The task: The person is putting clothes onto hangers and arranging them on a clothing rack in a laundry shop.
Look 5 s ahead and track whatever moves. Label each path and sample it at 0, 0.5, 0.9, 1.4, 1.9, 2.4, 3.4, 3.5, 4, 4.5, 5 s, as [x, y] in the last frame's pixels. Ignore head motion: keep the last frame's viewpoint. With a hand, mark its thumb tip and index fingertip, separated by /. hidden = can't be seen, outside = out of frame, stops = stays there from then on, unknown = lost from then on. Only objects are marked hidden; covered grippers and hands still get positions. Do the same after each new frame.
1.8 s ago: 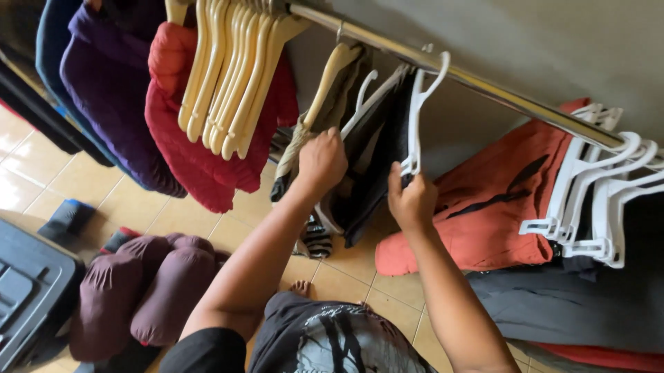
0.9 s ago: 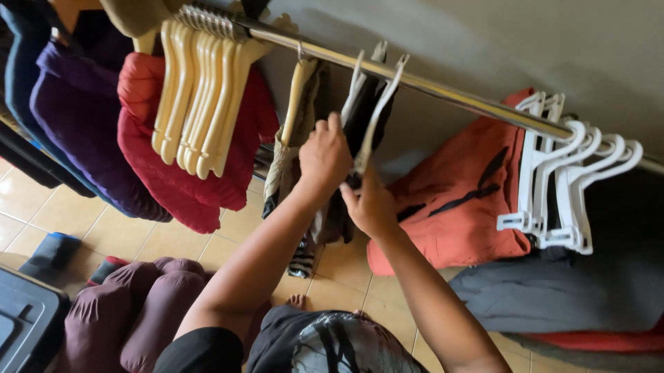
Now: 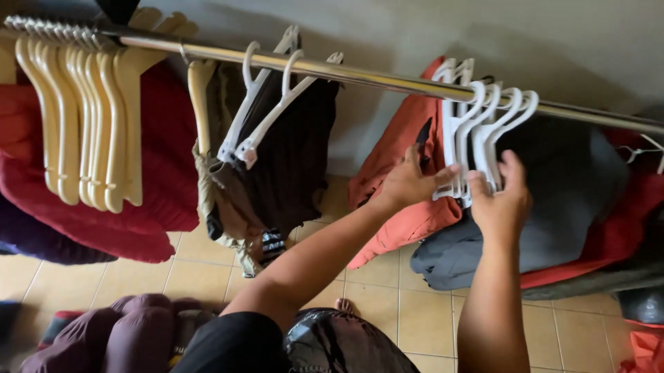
white hanger with orange shorts: [423, 145] [416, 138] [333, 132] [323, 124] [327, 112] [328, 130] stops
white hanger with black drawstring shorts: [461, 135] [461, 135] [461, 135] [453, 131] [363, 113] [371, 123] stops
white hanger with navy shorts: [480, 147] [485, 145] [490, 142] [493, 150] [493, 150] [471, 142] [410, 129] [407, 135] [412, 138] stops
white hanger with black red-logo shorts: [494, 151] [496, 150] [504, 148] [512, 159] [512, 159] [487, 144] [428, 133] [424, 139] [431, 143] stops
gray jacket: [545, 212] [545, 212] [545, 212] [545, 212] [545, 212] [545, 212] [545, 212] [545, 212] [545, 212] [533, 206] [533, 207]
thin wire hanger: hidden hidden hidden hidden hidden hidden hidden hidden [642, 159] [626, 156] [631, 161]
left hand: [454, 168]/[418, 149] [417, 142]/[411, 145] [325, 141]/[316, 139] [329, 149]/[317, 121] [338, 163]/[334, 130] [475, 146]/[453, 150] [422, 159]/[401, 143] [420, 171]/[402, 137] [324, 288]/[319, 273] [429, 278]/[426, 264] [524, 256]/[513, 232]
right hand: [474, 172]/[505, 153] [472, 176]/[490, 155] [483, 177]/[500, 155] [446, 169]/[466, 155] [349, 155]/[359, 136] [461, 144]/[472, 140] [415, 154]/[415, 132] [408, 161]/[416, 137] [529, 234]/[548, 222] [563, 214]/[566, 213] [568, 214]/[579, 212]

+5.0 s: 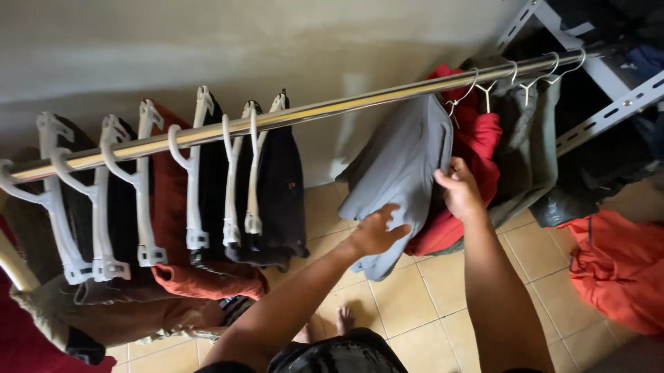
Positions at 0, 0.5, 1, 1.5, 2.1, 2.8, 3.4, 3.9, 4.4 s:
gray jacket: [403, 178] [420, 174] [420, 173] [400, 206] [378, 245] [364, 252] [430, 206] [395, 187] [347, 191]
thin wire hanger: [453, 109] [456, 108] [451, 116] [442, 135] stops
left hand: [409, 228]/[398, 207] [439, 174]/[429, 182] [445, 166]/[436, 175] [400, 172]/[394, 181] [402, 197]/[394, 193] [384, 233]/[369, 212] [435, 111]/[432, 109] [385, 120]/[386, 127] [357, 156]/[363, 155]
right hand: [434, 171]/[443, 165] [427, 205]/[429, 181] [442, 214]/[451, 184] [452, 219]/[453, 197] [378, 222]/[374, 202] [382, 224]/[384, 220] [378, 265]/[369, 276] [359, 283]/[361, 286] [359, 258]/[361, 250]

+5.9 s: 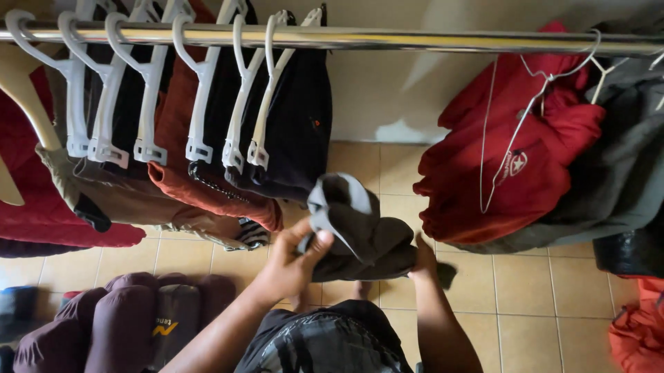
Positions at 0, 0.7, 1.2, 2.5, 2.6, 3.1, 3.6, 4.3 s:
gray jacket: [361, 236] [300, 266] [350, 224] [355, 252] [351, 254] [342, 242] [343, 243] [356, 266]
left hand: [336, 231]/[339, 222] [245, 292]/[248, 302] [359, 238]/[328, 195] [346, 264]/[340, 249] [349, 261]/[342, 247] [312, 226]/[320, 229] [303, 211]/[315, 220] [359, 251]/[359, 244]
right hand: [359, 239]/[357, 240] [349, 232]/[349, 233] [330, 306]/[351, 303] [379, 243]/[376, 216] [356, 253]/[363, 217] [381, 245]/[376, 245] [391, 236]/[396, 241] [386, 250]/[388, 214]

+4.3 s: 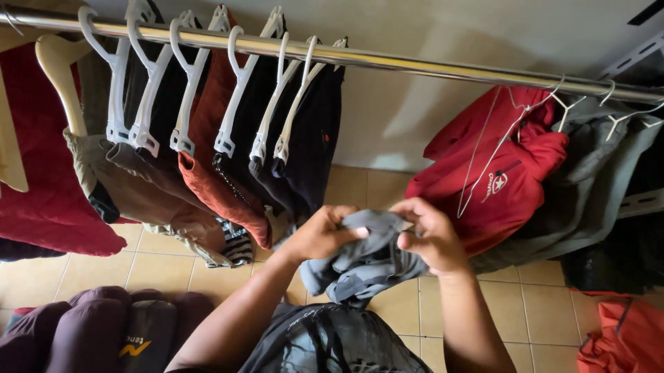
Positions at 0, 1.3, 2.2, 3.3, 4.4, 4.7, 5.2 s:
gray jacket: [363, 254] [361, 261] [359, 270] [361, 265] [367, 264] stops
left hand: [367, 239]/[366, 233] [392, 252]/[389, 246] [391, 258]/[390, 252] [383, 248]/[389, 239] [390, 241]/[394, 230] [393, 242]/[399, 235] [394, 243]/[394, 225]
right hand: [391, 238]/[391, 209] [399, 227]/[398, 227] [391, 254]/[403, 227] [409, 234]/[412, 228] [408, 233]/[408, 219] [409, 233]/[409, 223] [404, 231]/[403, 223]

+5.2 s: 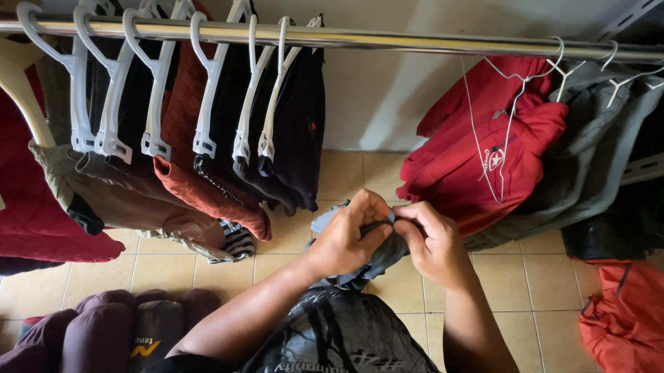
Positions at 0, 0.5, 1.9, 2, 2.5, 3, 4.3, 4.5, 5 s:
gray jacket: [363, 257] [358, 256] [358, 250] [358, 250] [356, 250] [356, 255] [356, 252] [358, 252] [347, 251]
left hand: [387, 232]/[386, 215] [382, 211]/[385, 194] [375, 202]/[380, 197] [374, 201]/[379, 198] [377, 209]/[382, 206] [375, 217]/[377, 213] [372, 207]/[373, 208] [371, 206]/[372, 209] [379, 201]/[373, 217]
right hand: [396, 220]/[394, 212] [392, 216]/[390, 212] [385, 211]/[389, 213] [384, 211]/[387, 214] [380, 228]/[390, 211] [387, 219]/[384, 205] [379, 213]/[381, 219] [377, 220]/[376, 222] [379, 212]/[376, 216]

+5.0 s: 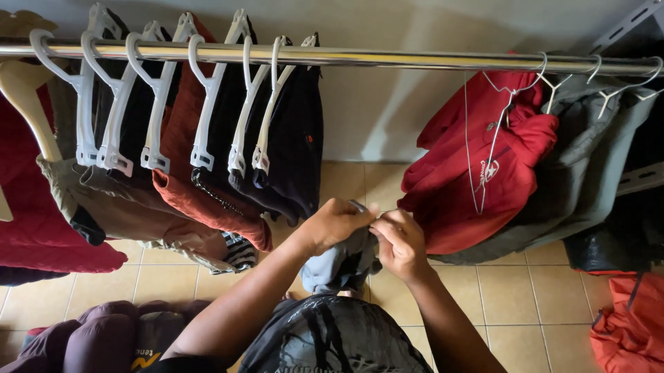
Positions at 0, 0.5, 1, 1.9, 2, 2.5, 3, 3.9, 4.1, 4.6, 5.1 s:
gray jacket: [342, 261] [340, 261] [346, 252] [350, 210] [355, 225] [368, 247] [363, 233] [379, 263] [379, 272] [351, 259] [342, 241]
left hand: [374, 211]/[369, 227] [374, 209]/[366, 213] [382, 206]/[370, 207] [348, 133]/[336, 129] [351, 150]/[339, 131] [387, 211]/[392, 203] [391, 206]/[398, 198] [320, 229]/[323, 217] [377, 223]/[370, 241] [343, 218]/[342, 224] [337, 236]/[332, 224]
right hand: [373, 223]/[370, 226] [369, 224]/[370, 222] [376, 220]/[375, 228] [389, 244]/[388, 248] [396, 239]/[395, 244] [399, 230]/[399, 231] [403, 247]/[403, 251] [423, 267]/[426, 269] [375, 256]/[380, 263] [359, 282]/[356, 277] [356, 273]/[348, 265]

